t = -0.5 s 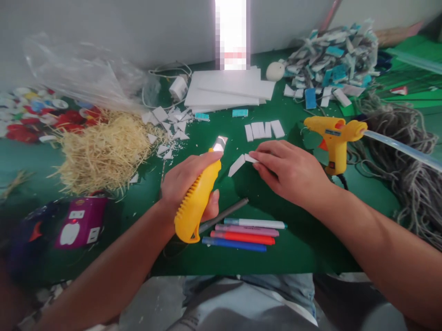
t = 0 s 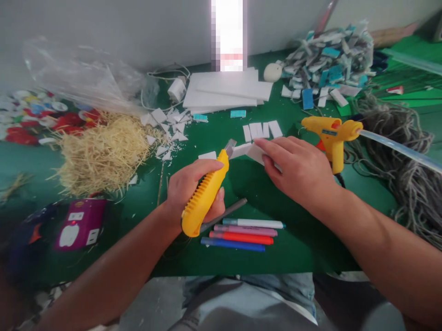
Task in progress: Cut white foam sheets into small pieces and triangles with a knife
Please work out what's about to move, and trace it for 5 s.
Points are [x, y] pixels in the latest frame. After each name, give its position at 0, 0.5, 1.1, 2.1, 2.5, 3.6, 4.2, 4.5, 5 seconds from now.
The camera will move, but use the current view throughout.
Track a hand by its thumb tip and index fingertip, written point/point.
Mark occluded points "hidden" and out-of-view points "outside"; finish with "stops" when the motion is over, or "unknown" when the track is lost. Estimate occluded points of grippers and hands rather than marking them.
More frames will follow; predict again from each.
yellow utility knife: [206, 191] [205, 187] [211, 187] [225, 189] [222, 188] [223, 189] [225, 188] [223, 192] [218, 191]
white foam strip: [258, 154] [243, 172] [252, 171] [250, 168] stops
white foam square: [241, 150] [230, 172] [236, 168] [232, 157] stops
left hand: [218, 187]/[227, 166] [214, 181]/[226, 161] [218, 181]/[230, 164] [240, 177]/[244, 170] [234, 174]/[243, 164] [234, 174]/[246, 165] [237, 174]/[246, 165] [234, 174]/[243, 168] [229, 176]/[241, 166]
right hand: [266, 155]/[252, 146] [248, 181]/[239, 177] [250, 177]/[247, 168] [247, 174]/[249, 166] stops

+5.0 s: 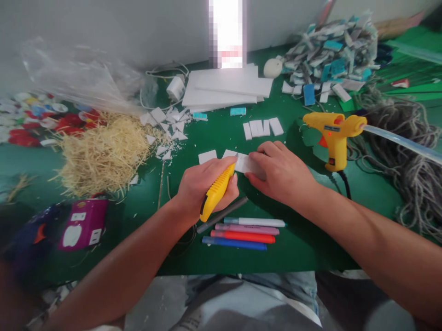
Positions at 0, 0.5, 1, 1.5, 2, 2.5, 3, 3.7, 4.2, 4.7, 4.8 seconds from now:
yellow utility knife: [218, 190] [218, 192] [216, 192] [223, 190] [226, 190] [221, 191] [216, 194] [217, 197] [199, 173] [214, 176] [214, 175]
white foam square: [230, 156] [230, 157] [230, 156] [230, 155] [230, 155] [230, 155] [228, 157] [229, 160] [232, 159] [227, 169] [228, 168]
left hand: [230, 174]/[241, 164] [229, 176]/[242, 167] [229, 176]/[241, 166] [235, 175]/[244, 163] [239, 174]/[247, 166] [235, 175]/[245, 167] [230, 176]/[243, 167] [231, 181]/[246, 170] [225, 170]/[223, 143] [239, 184]/[229, 150] [238, 183]/[230, 151]
right hand: [250, 172]/[251, 166] [251, 170]/[251, 166] [250, 171]/[250, 165] [249, 172]/[250, 165] [248, 171]/[248, 166] [249, 171]/[248, 167] [249, 171]/[248, 165] [250, 171]/[248, 165] [252, 167]/[246, 139] [248, 178]/[236, 144] [249, 178]/[236, 144]

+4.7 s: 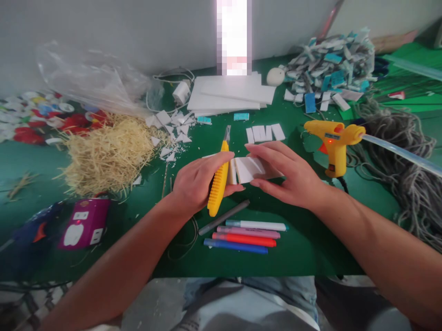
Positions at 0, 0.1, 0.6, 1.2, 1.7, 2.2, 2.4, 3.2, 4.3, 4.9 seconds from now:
yellow utility knife: [219, 178] [219, 178] [220, 178] [222, 182] [227, 179] [216, 190] [221, 195] [229, 191] [219, 200] [229, 189]
white foam square: [232, 172] [232, 172] [231, 172] [233, 176] [236, 174] [239, 165] [235, 161] [236, 158] stops
left hand: [243, 187]/[235, 155] [242, 186]/[235, 155] [236, 185]/[236, 159] [239, 187]/[238, 164] [237, 182]/[233, 159] [227, 183]/[239, 170] [229, 184]/[242, 170] [239, 181]/[245, 168] [231, 184]/[243, 177] [239, 177]/[247, 168]
right hand: [252, 182]/[241, 148] [252, 182]/[241, 148] [254, 180]/[239, 149] [253, 183]/[240, 167] [255, 182]/[245, 169] [253, 175]/[253, 163] [252, 176]/[254, 165] [251, 175]/[253, 169] stops

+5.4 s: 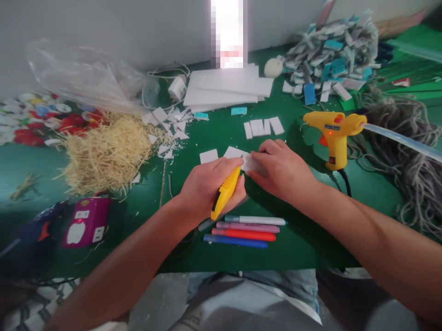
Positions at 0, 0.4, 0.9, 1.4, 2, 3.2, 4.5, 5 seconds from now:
yellow utility knife: [226, 191] [221, 198] [224, 186] [222, 192] [206, 198] [217, 191] [203, 193] [209, 166]
white foam strip: [254, 164] [252, 163] [253, 163] [253, 164] [260, 162] [263, 160] [258, 165] [259, 166]
white foam square: [233, 154] [232, 155] [233, 152] [232, 154] [237, 156] [234, 160] [239, 162] [235, 162]
left hand: [235, 176]/[246, 170] [231, 181]/[243, 175] [234, 173]/[246, 161] [234, 177]/[247, 170] [223, 180]/[236, 171] [227, 176]/[239, 169] [224, 180]/[229, 164] [229, 171]/[225, 150]
right hand: [250, 169]/[252, 164] [250, 169]/[252, 164] [251, 169]/[252, 164] [250, 169]/[251, 164] [258, 165]/[256, 160] [265, 170]/[253, 160] [245, 173]/[245, 157] [254, 171]/[252, 160]

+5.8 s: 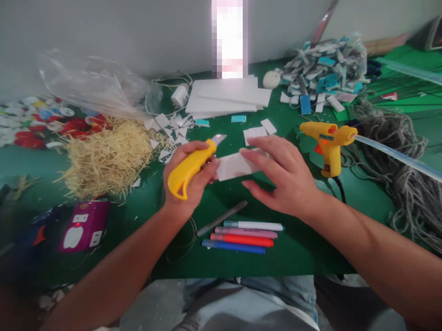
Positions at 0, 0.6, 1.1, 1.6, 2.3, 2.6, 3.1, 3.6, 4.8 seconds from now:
yellow utility knife: [191, 167] [175, 151] [189, 169] [191, 170] [190, 156] [195, 161] [209, 168] hidden [194, 184]
white foam strip: [236, 165] [185, 112] [188, 119] stops
white foam square: [236, 164] [237, 165] [237, 183] [235, 186] [256, 165] [267, 163] hidden hidden hidden
white foam square: [209, 163] [209, 163] [209, 163] [209, 163] [209, 163] [208, 164] [226, 171] [234, 174] [238, 172]
left hand: [217, 157]/[205, 148] [195, 140]/[183, 132] [209, 163]/[201, 148] [210, 163]/[206, 148] [203, 162]/[201, 150] [206, 170]/[203, 153] [225, 175]/[221, 161] unknown
right hand: [248, 177]/[236, 155] [249, 180]/[238, 161] [252, 175]/[236, 168] [247, 186]/[230, 178] [257, 170]/[259, 163] [263, 167]/[271, 164] [246, 182]/[238, 164] [245, 178]/[231, 163] [246, 177]/[240, 166]

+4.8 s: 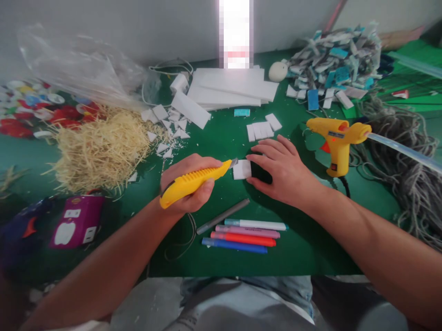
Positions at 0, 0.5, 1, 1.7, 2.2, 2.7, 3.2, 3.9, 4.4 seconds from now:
yellow utility knife: [195, 181] [189, 183] [183, 184] [200, 180] [206, 182] [209, 181] [212, 183] [215, 186] [211, 192]
right hand: [249, 174]/[243, 162] [259, 173]/[238, 167] [251, 179]/[238, 168] [251, 177]/[243, 160] [250, 175]/[244, 165] stops

